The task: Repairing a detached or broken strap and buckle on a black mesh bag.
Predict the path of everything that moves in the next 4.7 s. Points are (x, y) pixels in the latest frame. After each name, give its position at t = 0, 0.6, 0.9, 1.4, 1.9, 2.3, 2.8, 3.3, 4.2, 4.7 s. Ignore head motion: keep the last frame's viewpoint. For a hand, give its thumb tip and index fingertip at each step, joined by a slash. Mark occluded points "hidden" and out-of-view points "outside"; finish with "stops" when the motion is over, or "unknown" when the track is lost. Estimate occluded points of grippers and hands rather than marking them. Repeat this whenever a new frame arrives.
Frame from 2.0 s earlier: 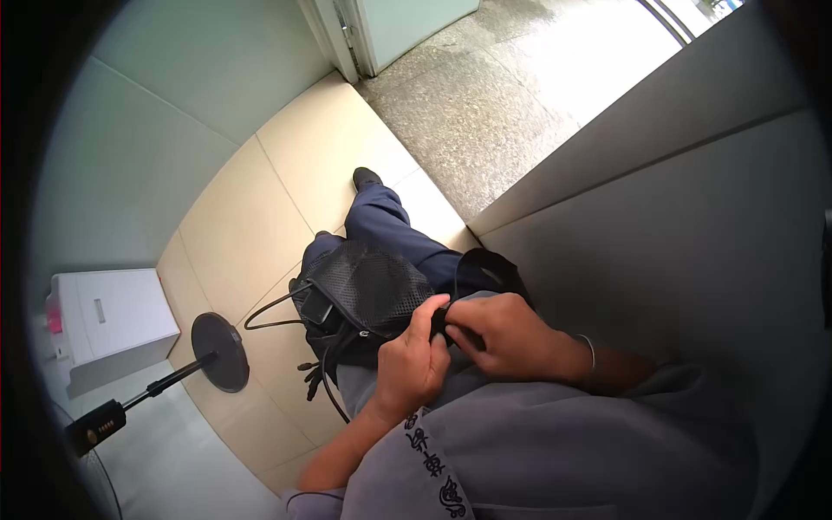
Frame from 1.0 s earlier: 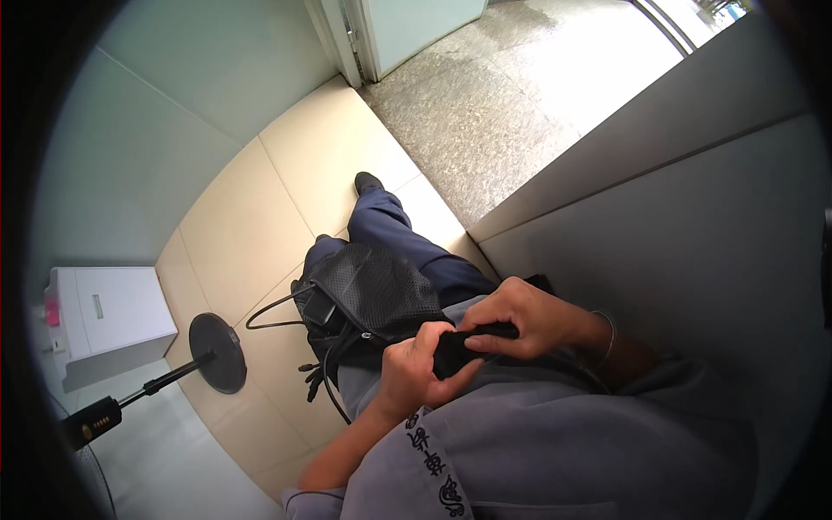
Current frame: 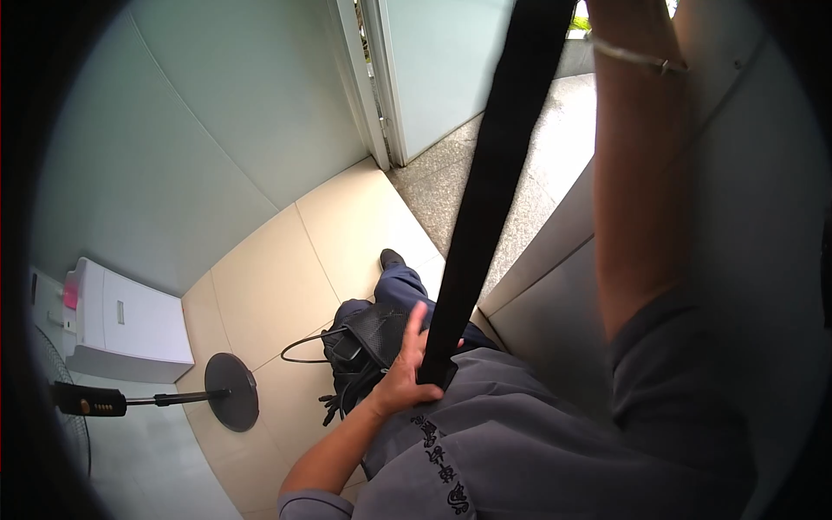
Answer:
black mesh bag: (370, 341) (370, 341) (370, 341) (368, 340) (397, 340) (394, 339) (373, 346) (380, 345) (390, 319) (390, 319)
black webbing strap: (501, 162) (520, 131) (529, 129) (462, 280) (472, 353) (487, 315) (455, 290) (464, 297) (451, 259) (428, 220)
black plastic buckle: hidden hidden hidden (480, 212) (504, 334) (525, 288) (482, 261) (478, 276) (483, 233) (462, 171)
left hand: (451, 397)/(428, 304) (427, 330)/(427, 342) (425, 347)/(438, 336) (440, 306)/(441, 317) (404, 289)/(394, 282) (386, 313)/(369, 311) (348, 332)/(322, 324) (439, 300)/(442, 287) (430, 299)/(440, 295) (416, 296)/(429, 284)

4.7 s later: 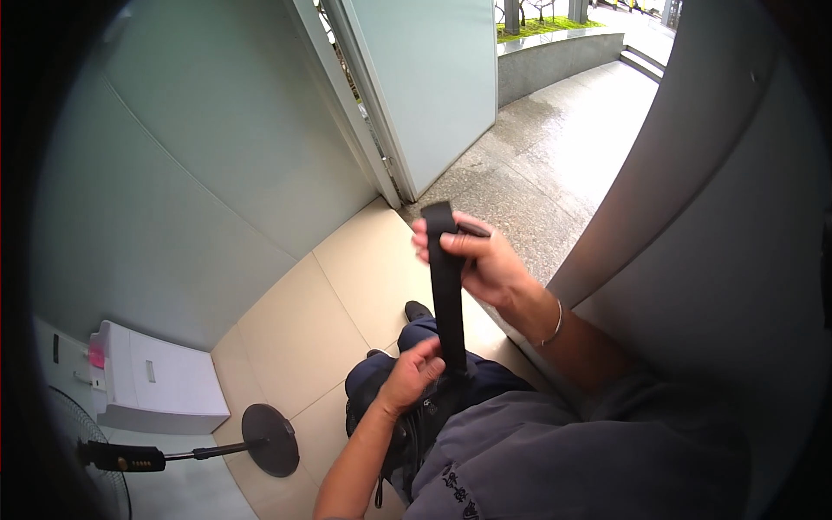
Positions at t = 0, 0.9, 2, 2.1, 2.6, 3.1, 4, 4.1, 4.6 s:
black webbing strap: (446, 283) (378, 321) (359, 325) (363, 335) (368, 336) (360, 347) (407, 359) (404, 339) (408, 375)
black plastic buckle: (473, 230) (427, 382) (423, 310) (416, 313) (398, 355) (396, 361) (430, 360) (420, 368) (428, 328)
left hand: (443, 357)/(455, 341) (359, 273)/(380, 255) (366, 350)/(375, 327) (368, 345)/(384, 333) (380, 352)/(390, 360) (374, 357)/(381, 364) (394, 369)/(420, 358) (388, 352)/(416, 351) (393, 359)/(408, 370)
right hand: (442, 239)/(428, 216) (405, 396)/(384, 386) (444, 258)/(376, 280) (443, 262)/(378, 274) (429, 371)/(400, 268) (417, 390)/(390, 327) (453, 382)/(412, 342) (439, 400)/(406, 354) (459, 328)/(397, 317)

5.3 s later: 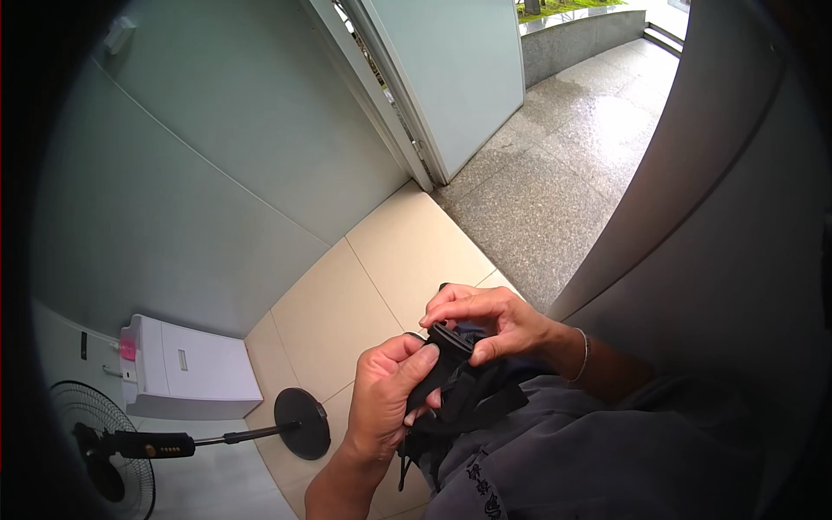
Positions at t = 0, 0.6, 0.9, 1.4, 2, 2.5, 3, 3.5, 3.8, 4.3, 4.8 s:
black webbing strap: (434, 370) (422, 392) (424, 394) (424, 400) (427, 401) (422, 384) (421, 381) (421, 378) (418, 374) (445, 343) (436, 342)
black plastic buckle: (451, 341) (442, 361) (445, 360) (445, 373) (442, 374) (445, 363) (434, 356) (428, 358) (435, 357) (425, 362) (425, 360)
left hand: (429, 347)/(439, 360) (429, 358)/(431, 346) (425, 362)/(430, 353) (423, 368)/(426, 360) (420, 375)/(422, 348) (461, 403)/(420, 339) (457, 377)/(417, 339) (450, 369)/(419, 340) (456, 373)/(417, 340) (454, 374)/(412, 338) (453, 369)/(424, 326)
right hand: (482, 367)/(427, 318) (464, 395)/(428, 339) (468, 394)/(428, 338) (469, 407)/(427, 348) (461, 407)/(426, 349) (459, 395)/(440, 337) (447, 364)/(447, 341) (444, 353)/(446, 344) (441, 350)/(445, 346) (450, 318)/(452, 328) (443, 327)/(444, 326)

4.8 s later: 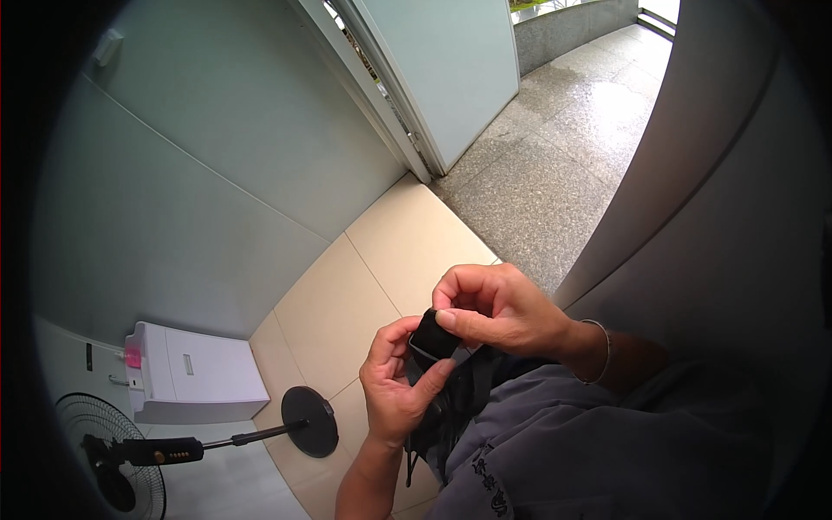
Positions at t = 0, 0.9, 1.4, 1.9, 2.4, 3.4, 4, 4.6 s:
black webbing strap: (434, 335) (440, 335) (452, 345) (443, 353) (406, 341) (435, 333) (392, 300) (422, 278)
black plastic buckle: (424, 354) (428, 358) (434, 361) (490, 286) (440, 320) (409, 308) (413, 272) (389, 259)
left hand: (453, 362)/(422, 319) (437, 365)/(412, 319) (412, 352)/(405, 319) (427, 356)/(421, 333) (392, 343)/(401, 333) (410, 332)/(419, 323) (372, 308)/(378, 285) (405, 281)/(403, 271)
right hand: (440, 320)/(442, 318) (456, 386)/(416, 315) (457, 389)/(409, 323) (495, 350)/(445, 275) (437, 350)/(436, 285) (441, 334)/(430, 296) (433, 349)/(422, 317) (448, 284)/(454, 226)

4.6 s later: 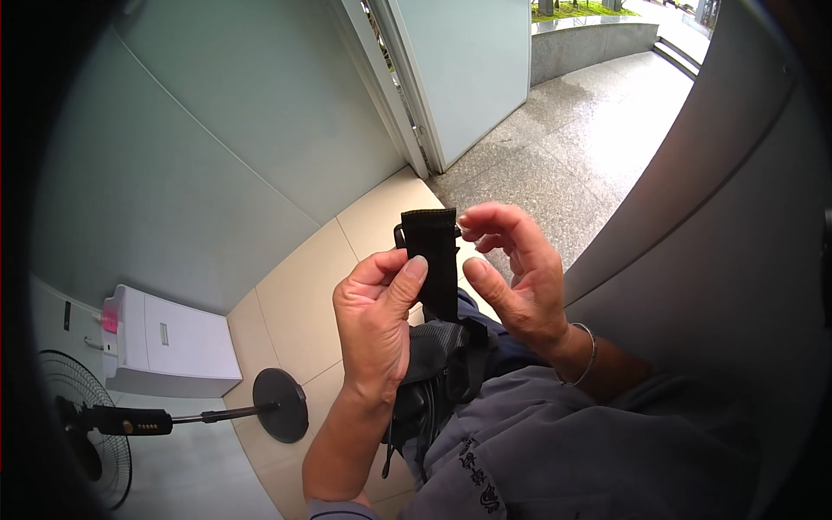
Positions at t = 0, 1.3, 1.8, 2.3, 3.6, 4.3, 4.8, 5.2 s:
black webbing strap: (433, 260) (597, 234) (644, 237) (650, 180) (536, 167) (457, 231) (570, 282) (495, 321)
black plastic buckle: (402, 237) (402, 250) hidden hidden (454, 253) (337, 265) (407, 277) (399, 288)
left hand: (415, 261)/(414, 252) (395, 264)/(399, 246) (469, 341)/(457, 311) (491, 355)/(484, 338) (471, 278)/(476, 268) (321, 289)/(351, 280) (422, 284)/(400, 236) (407, 293)/(400, 293)
right hand: (460, 268)/(472, 212) (699, 182)/(650, 126) unknown

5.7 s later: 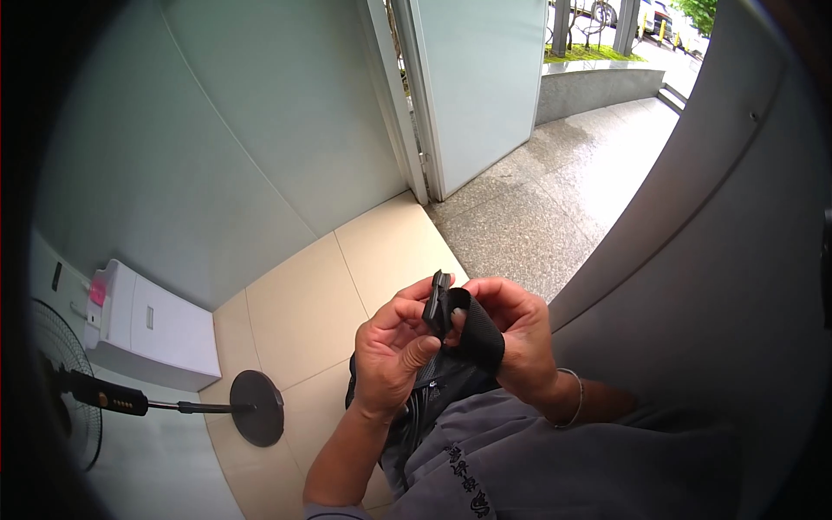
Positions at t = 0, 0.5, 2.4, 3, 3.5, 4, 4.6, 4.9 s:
black webbing strap: (476, 333) (478, 341) (470, 353) (454, 337) (415, 279) (483, 170) (549, 210) (568, 219)
black plastic buckle: (438, 303) (417, 298) (445, 331) (463, 325) (524, 298) (588, 104) (606, 91) (587, 103)
left hand: (436, 340)/(435, 308) (399, 325)/(412, 266) (433, 336)/(431, 331) (444, 327)/(439, 316) (387, 256)/(379, 257) (349, 265)/(340, 259) (489, 340)/(485, 323) (478, 237)/(483, 222)
right hand: (459, 323)/(454, 296) (463, 332)/(468, 308) (449, 355)/(441, 307) (480, 324)/(453, 308) (543, 298)/(504, 273) (595, 79)/(577, 88) (598, 78)/(590, 91) (559, 92)/(569, 112)

